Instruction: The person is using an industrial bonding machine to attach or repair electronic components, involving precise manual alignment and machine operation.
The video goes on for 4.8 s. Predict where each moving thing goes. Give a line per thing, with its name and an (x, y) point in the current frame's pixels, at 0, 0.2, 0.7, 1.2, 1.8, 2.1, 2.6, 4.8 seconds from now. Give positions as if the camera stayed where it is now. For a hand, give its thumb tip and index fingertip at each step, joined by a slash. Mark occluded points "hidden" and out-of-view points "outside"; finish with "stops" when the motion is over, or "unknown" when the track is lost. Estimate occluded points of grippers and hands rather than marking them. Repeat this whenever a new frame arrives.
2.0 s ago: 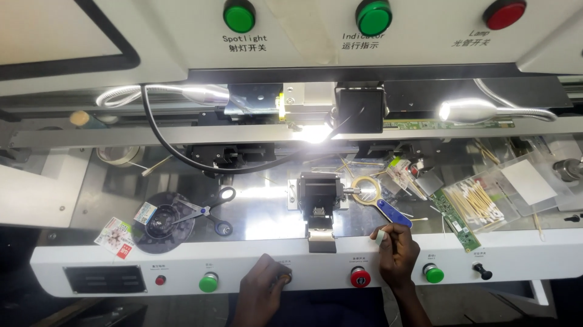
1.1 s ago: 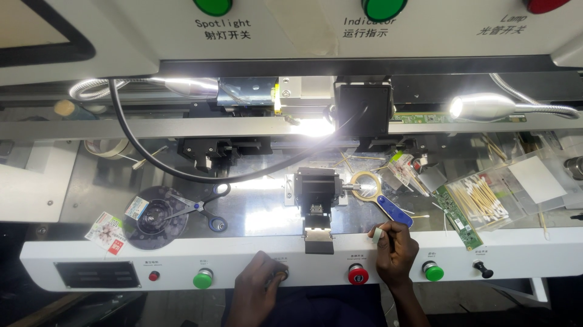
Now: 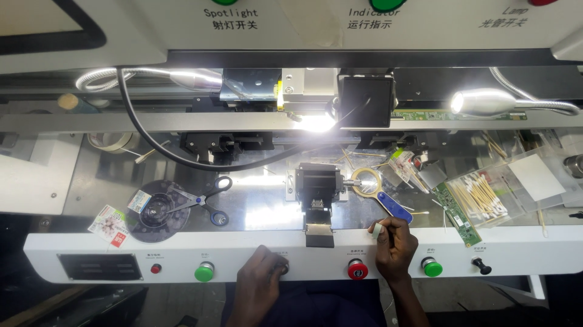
small pale translucent film strip: (376, 231) (378, 231) (324, 235) (315, 175) (319, 115) (319, 115) (319, 116) hidden
left hand: (279, 266)/(284, 266) (281, 268)/(284, 266) (334, 263)/(322, 215) (306, 170)/(305, 172) (300, 109)/(293, 111) (295, 106)/(292, 111) (295, 107)/(292, 111) unknown
right hand: (382, 226)/(381, 224) (381, 226)/(379, 225) (332, 229)/(335, 231) (325, 178)/(325, 175) (334, 112)/(337, 107) (337, 104)/(338, 103) (341, 101)/(338, 105) (427, 246)/(443, 227)

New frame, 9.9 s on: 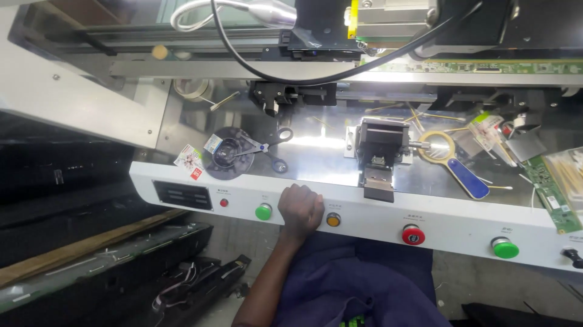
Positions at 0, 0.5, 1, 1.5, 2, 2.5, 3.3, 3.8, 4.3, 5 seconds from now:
right hand: (512, 214)/(506, 222) (465, 175)/(462, 182) (475, 169)/(468, 175) (512, 199)/(497, 204) unknown

